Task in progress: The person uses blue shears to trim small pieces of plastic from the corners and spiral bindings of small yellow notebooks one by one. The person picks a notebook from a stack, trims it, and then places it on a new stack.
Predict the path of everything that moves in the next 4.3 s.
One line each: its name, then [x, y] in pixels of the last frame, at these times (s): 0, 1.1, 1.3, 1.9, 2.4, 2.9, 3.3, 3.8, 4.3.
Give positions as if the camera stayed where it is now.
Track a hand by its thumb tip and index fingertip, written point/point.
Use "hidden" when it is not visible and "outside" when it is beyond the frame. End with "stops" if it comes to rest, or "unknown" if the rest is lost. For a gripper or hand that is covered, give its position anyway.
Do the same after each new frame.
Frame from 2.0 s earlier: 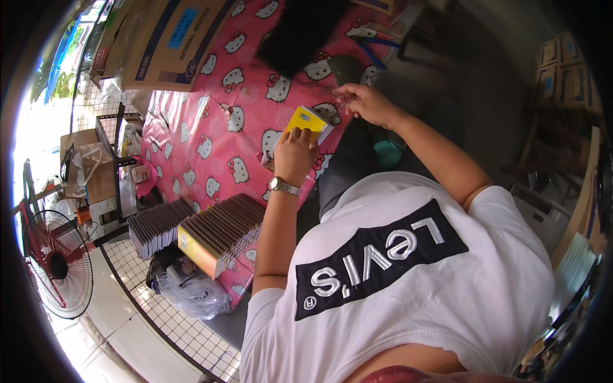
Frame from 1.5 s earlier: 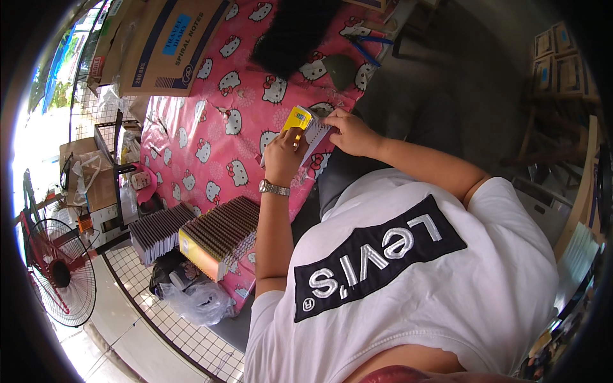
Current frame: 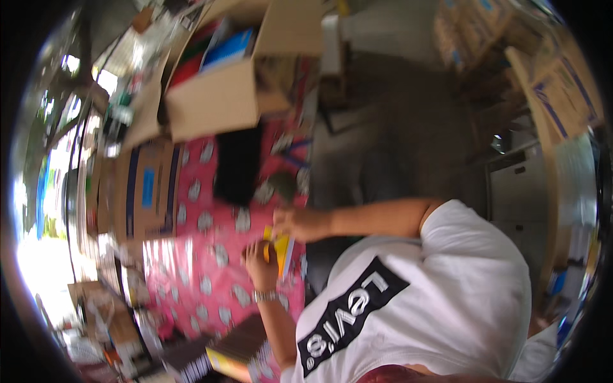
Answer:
left hand: [270, 246]/[269, 242] [284, 229]/[278, 225] [288, 227]/[281, 222] [293, 226]/[286, 221] [297, 224]/[288, 219] [300, 222]/[289, 217] stops
right hand: [284, 235]/[275, 235] [262, 231]/[262, 221] [261, 229]/[261, 220] [263, 230]/[262, 220] [265, 230]/[265, 220] stops

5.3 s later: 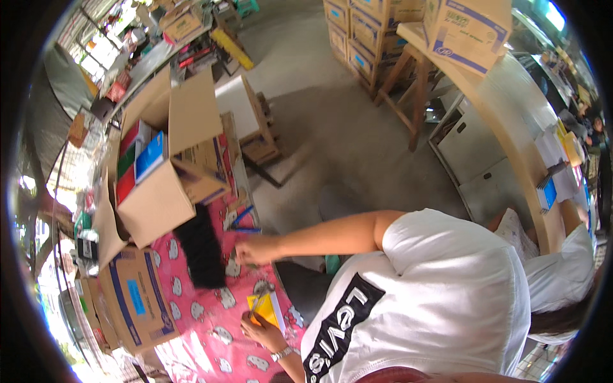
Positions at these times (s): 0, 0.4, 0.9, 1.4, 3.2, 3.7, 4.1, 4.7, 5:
small yellow spiral notebook: [260, 306] [263, 308] [262, 305] [263, 305] [252, 300] [237, 276] [303, 234] [314, 246] [316, 247]
blue-handled shears: [241, 222] [241, 222] [241, 222] [241, 222] [260, 227] [351, 230] [347, 221] [341, 208] [342, 208]
dark green rubber pad: [242, 255] [240, 255] [235, 268] [257, 272] [241, 248] stops
left hand: [255, 315]/[249, 313] [256, 315]/[250, 310] [260, 313]/[251, 309] [262, 313]/[251, 311] [245, 323]/[246, 318] [235, 302]/[235, 299] [290, 244]/[289, 249] [306, 242]/[302, 251] [305, 242]/[301, 251]
right hand: [241, 266]/[245, 261] [259, 274]/[233, 255] [252, 270]/[239, 260] [267, 278]/[256, 268] [261, 235]/[256, 219] [356, 243]/[344, 221] [343, 236]/[336, 209] [341, 229]/[335, 201] [341, 229]/[336, 201]

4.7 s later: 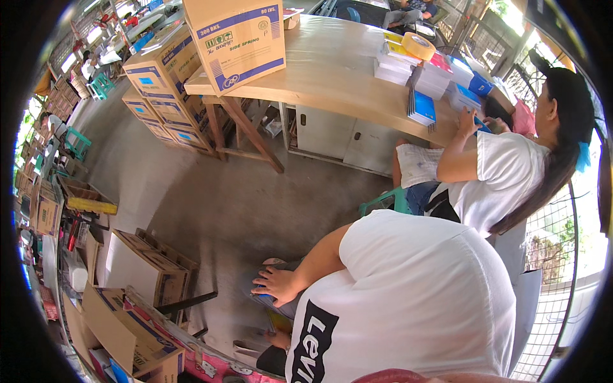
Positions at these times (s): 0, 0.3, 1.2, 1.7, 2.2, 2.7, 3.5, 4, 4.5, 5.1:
small yellow spiral notebook: [280, 322] [281, 321] [279, 319] [280, 322] [276, 321] [236, 310] [264, 324] hidden hidden [264, 284]
blue-handled shears: [262, 292] [263, 291] [265, 289] [263, 292] [263, 290] [265, 326] [257, 318] [281, 297] [279, 299] [274, 311]
left hand: [271, 325]/[276, 333] [271, 326]/[275, 333] [270, 324]/[275, 332] [271, 325]/[276, 333] [269, 324]/[273, 333] [252, 334]/[243, 330] [261, 335]/[267, 336] [288, 301]/[286, 300] [287, 303]/[283, 300] [268, 313]/[265, 310]
right hand: [279, 305]/[254, 290] [278, 305]/[254, 290] [278, 300]/[255, 287] [277, 303]/[254, 290] [273, 295]/[254, 284] [277, 328]/[251, 324] [266, 315]/[238, 318] [292, 299]/[277, 294] [290, 297]/[273, 299] [284, 315]/[262, 314]

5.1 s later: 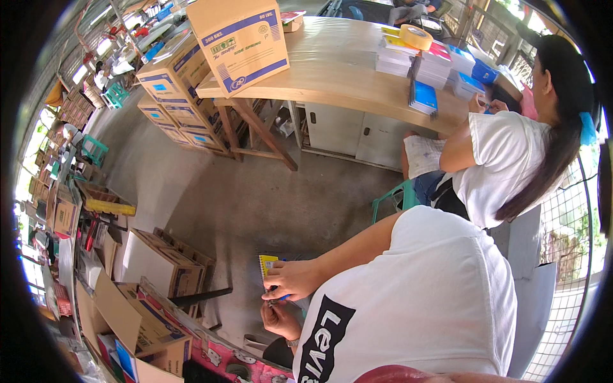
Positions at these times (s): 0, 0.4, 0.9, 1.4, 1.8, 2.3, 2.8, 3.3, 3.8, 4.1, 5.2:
small yellow spiral notebook: [271, 273] [269, 272] [263, 270] [262, 275] [259, 277] [257, 278] [255, 280] [255, 278] [265, 273] [264, 276] [244, 281]
left hand: [274, 301]/[271, 298] [273, 300]/[272, 297] [268, 298]/[265, 295] [268, 304]/[263, 300] [266, 304]/[260, 300] [266, 306]/[258, 300] [263, 308]/[256, 301] [263, 305]/[256, 299] [270, 299]/[266, 295] [269, 301]/[266, 299] [257, 312]/[245, 303]

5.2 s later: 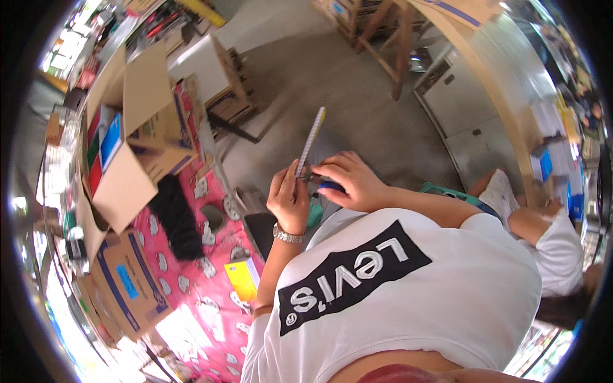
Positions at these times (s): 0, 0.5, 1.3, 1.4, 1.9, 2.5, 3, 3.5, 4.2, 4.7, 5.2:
small yellow spiral notebook: [311, 141] [305, 144] [215, 298] [216, 325] outside outside outside outside stops
blue-handled shears: [325, 183] [323, 191] [276, 191] [240, 192] hidden hidden hidden [204, 182] stops
left hand: [296, 178]/[295, 161] [291, 189]/[290, 170] [227, 322]/[224, 317] [230, 346]/[226, 341] outside outside outside [258, 273]/[249, 274] [255, 274]/[250, 272] [253, 274]/[241, 270] [242, 276]/[237, 274]
right hand: [324, 193]/[315, 172] [321, 197]/[313, 178] [266, 186]/[261, 189] [238, 198]/[230, 190] [190, 199]/[181, 193] [189, 223]/[177, 219] [166, 218]/[162, 217] [214, 240]/[208, 238] [261, 250]/[251, 254] [247, 257]/[245, 261] [240, 263]/[234, 266]

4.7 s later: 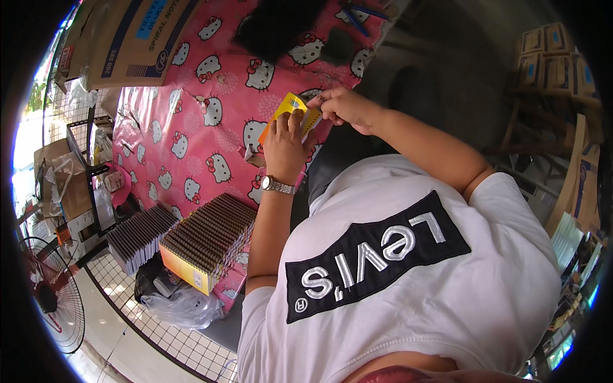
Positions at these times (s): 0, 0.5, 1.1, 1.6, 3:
dark green rubber pad: [339, 47] [339, 47] [339, 47] [334, 50] [294, 102]
left hand: [304, 129]/[299, 112] [298, 119]/[294, 111] [302, 118]/[299, 107] [305, 121]/[302, 110] [280, 123]/[275, 114]
right hand: [321, 109]/[309, 109] [317, 108]/[306, 103] [320, 113]/[309, 101] [331, 63]/[328, 47] [307, 110]/[292, 108]

